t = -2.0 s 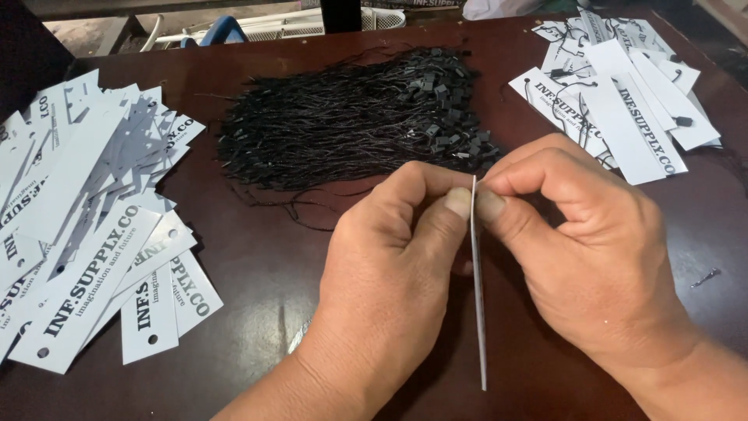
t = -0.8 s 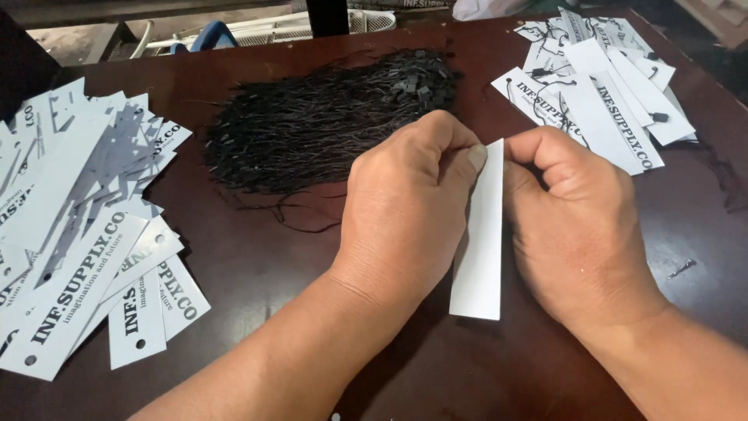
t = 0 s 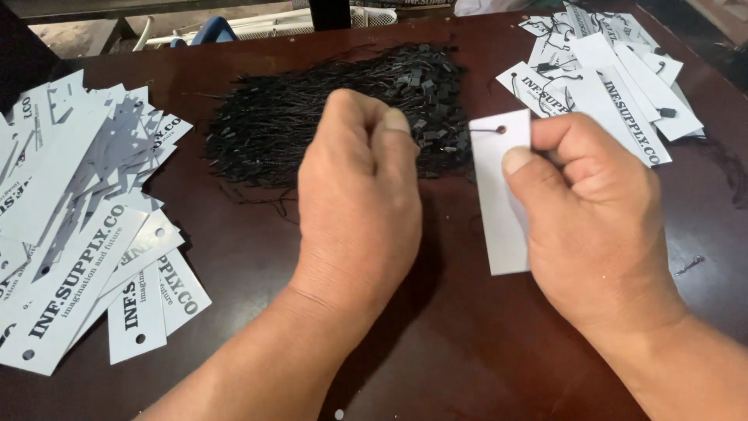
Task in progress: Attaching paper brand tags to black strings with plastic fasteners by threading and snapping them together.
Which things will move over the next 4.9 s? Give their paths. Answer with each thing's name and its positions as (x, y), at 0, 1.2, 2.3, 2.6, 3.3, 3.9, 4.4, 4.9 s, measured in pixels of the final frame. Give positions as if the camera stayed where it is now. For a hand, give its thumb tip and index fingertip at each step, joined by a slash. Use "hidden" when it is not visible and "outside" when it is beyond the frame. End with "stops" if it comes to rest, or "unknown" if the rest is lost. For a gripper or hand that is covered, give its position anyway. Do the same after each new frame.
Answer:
white paper brand tag: (505, 193) (517, 181) (534, 193) (557, 174) (666, 95) (664, 85) stops
black string with fastener: (472, 131) (393, 125) (433, 111) (484, 103) (601, 103) (615, 104) stops
left hand: (388, 118)/(392, 140) (289, 100)/(303, 109) (224, 90)/(229, 81) (225, 92)/(229, 81) (488, 197)/(467, 208) (356, 100)/(355, 124) (270, 140)/(276, 157) (282, 153)/(292, 169)
right hand: (517, 157)/(512, 169) (520, 174)/(515, 144) (551, 195)/(551, 195) (569, 176)/(571, 181) (647, 143)/(654, 101) (716, 108)/(707, 77) (587, 137)/(563, 127) (473, 196)/(456, 194)

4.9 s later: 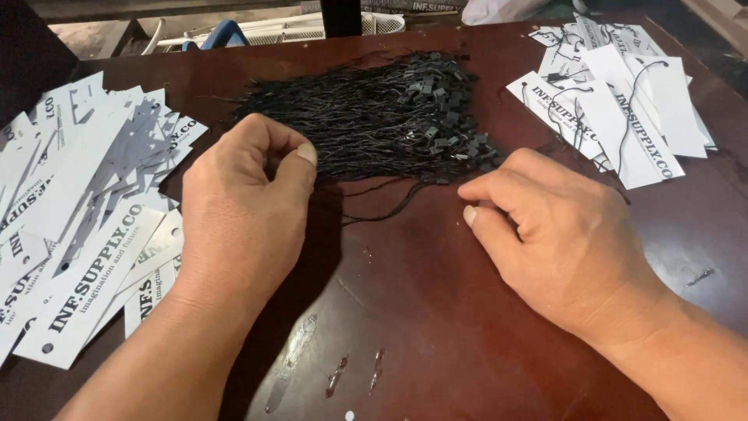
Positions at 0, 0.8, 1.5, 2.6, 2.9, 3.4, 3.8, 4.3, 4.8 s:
black string with fastener: (392, 214) (448, 185) (508, 183) (492, 181) (494, 159) (495, 146) (469, 168) (494, 183) (488, 187)
left hand: (300, 155)/(308, 171) (435, 241)/(405, 264) (494, 201)/(506, 131) (476, 176)/(457, 199) (451, 153)/(446, 164) (404, 130)/(411, 133) (470, 157)/(454, 142) (495, 182)/(495, 151) (474, 179)/(470, 191)
right hand: (485, 202)/(469, 199) (495, 202)/(499, 197) (521, 190)/(523, 183) (500, 187)/(496, 197) (539, 164)/(522, 167) (568, 163)/(538, 168) (528, 186)/(523, 127) (496, 195)/(493, 193) (511, 184)/(504, 192)

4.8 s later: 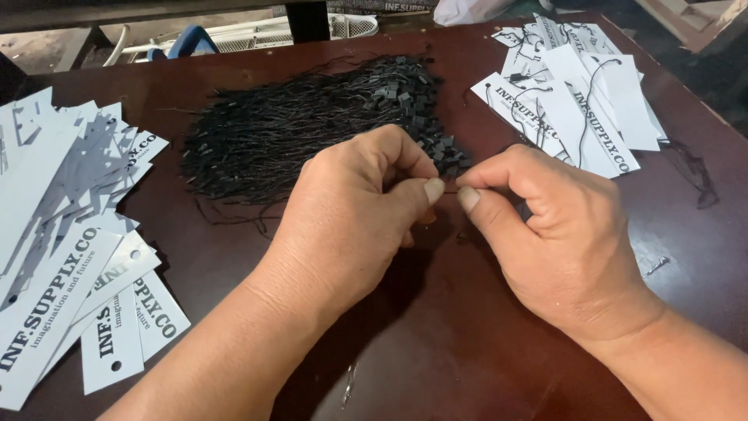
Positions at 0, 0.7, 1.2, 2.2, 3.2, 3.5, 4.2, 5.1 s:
white paper brand tag: hidden hidden hidden hidden (386, 240) (385, 253) (388, 263) (394, 268)
black string with fastener: (451, 192) (452, 195) (433, 191) (407, 197) (427, 187) (424, 200) (432, 191) (433, 196)
left hand: (436, 186)/(431, 198) (442, 191)/(452, 142) (414, 156)/(414, 131) (107, 163)/(48, 169) (409, 173)/(424, 188) (408, 186)/(431, 202) (421, 217)/(438, 197) (409, 224)/(425, 213)
right hand: (472, 189)/(466, 196) (449, 207)/(453, 199) (465, 197)/(466, 200) (462, 201)/(465, 209) (445, 187)/(450, 186) (432, 202)/(435, 203) (447, 196)/(451, 206) (452, 194)/(453, 205)

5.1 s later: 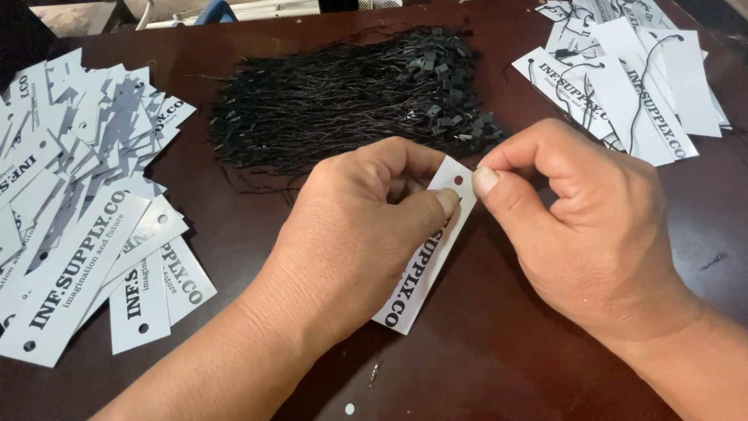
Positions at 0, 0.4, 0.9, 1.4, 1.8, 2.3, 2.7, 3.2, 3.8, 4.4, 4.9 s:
white paper brand tag: (430, 246) (426, 243) (430, 254) (456, 268) (491, 289) (507, 277) (516, 252) (561, 137) (665, 111) (727, 91) (701, 96)
black string with fastener: (473, 173) (466, 178) (470, 181) (461, 176) (462, 191) (459, 187) (450, 165) (497, 93) (613, 93) (657, 100) (672, 110)
left hand: (450, 199)/(466, 189) (436, 188)/(449, 191) (462, 197)/(471, 195) (443, 178)/(475, 198) (449, 197)/(448, 217) (452, 197)/(448, 218) (439, 174)/(428, 206) (356, 134)/(356, 169) (444, 219)/(432, 232) (461, 233)/(447, 241) (449, 223)/(435, 240)
right hand: (495, 171)/(495, 183) (484, 173)/(488, 189) (488, 175)/(490, 188) (476, 181)/(483, 186) (471, 194)/(474, 190) (480, 195)/(470, 185) (528, 211)/(447, 180) (572, 116)/(580, 128) (645, 134)/(674, 103) (728, 128)/(740, 78) (742, 119)/(744, 86)

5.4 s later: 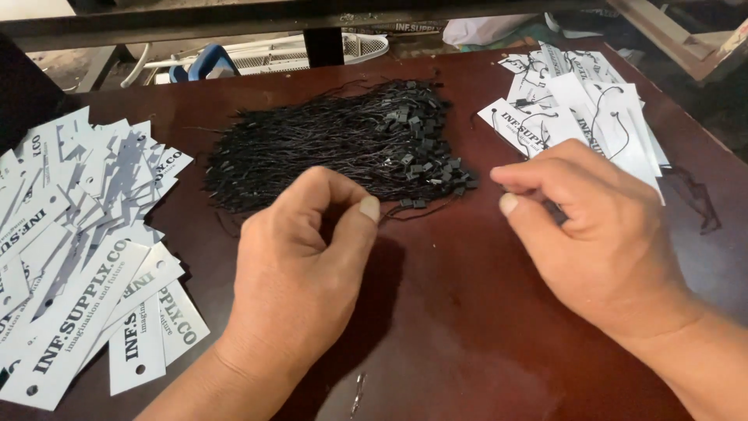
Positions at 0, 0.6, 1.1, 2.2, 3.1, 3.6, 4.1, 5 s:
black string with fastener: (409, 218) (409, 218) (410, 228) (422, 228) (439, 202) (435, 225) (433, 223) (422, 210)
left hand: (364, 206)/(362, 226) (370, 223)/(366, 242) (374, 227)/(363, 246) (388, 242)/(380, 253) (409, 209)/(407, 213) (424, 222)/(403, 240) (407, 211)/(407, 217) (401, 193)/(403, 199)
right hand: (519, 194)/(500, 179) (443, 230)/(425, 198) (447, 222)/(445, 212) (462, 204)/(452, 197) (478, 196)/(479, 195) (440, 227)/(420, 197) (470, 188)/(459, 194) (457, 213)/(446, 167)

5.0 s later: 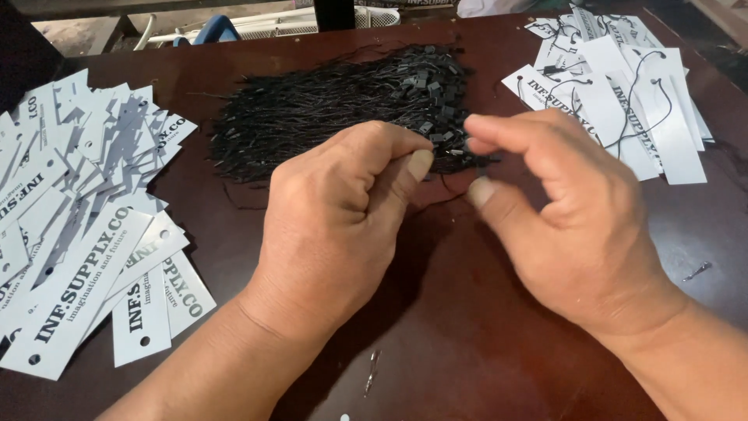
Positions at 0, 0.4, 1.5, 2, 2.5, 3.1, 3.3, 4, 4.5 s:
black string with fastener: (446, 175) (460, 172) (449, 199) (449, 206) (433, 208) (408, 222) stops
left hand: (422, 158)/(424, 165) (444, 170)/(444, 175) (442, 210)/(449, 206) (453, 206)/(440, 177) (399, 170)/(399, 170) (32, 174)/(28, 213) (49, 155)/(64, 192) (129, 149)/(85, 141) (145, 141)/(121, 119)
right hand: (481, 184)/(471, 132) (468, 187)/(480, 208) (455, 201)/(462, 182) (442, 221)/(453, 216) (451, 215)/(458, 215) (459, 203)/(462, 203) stops

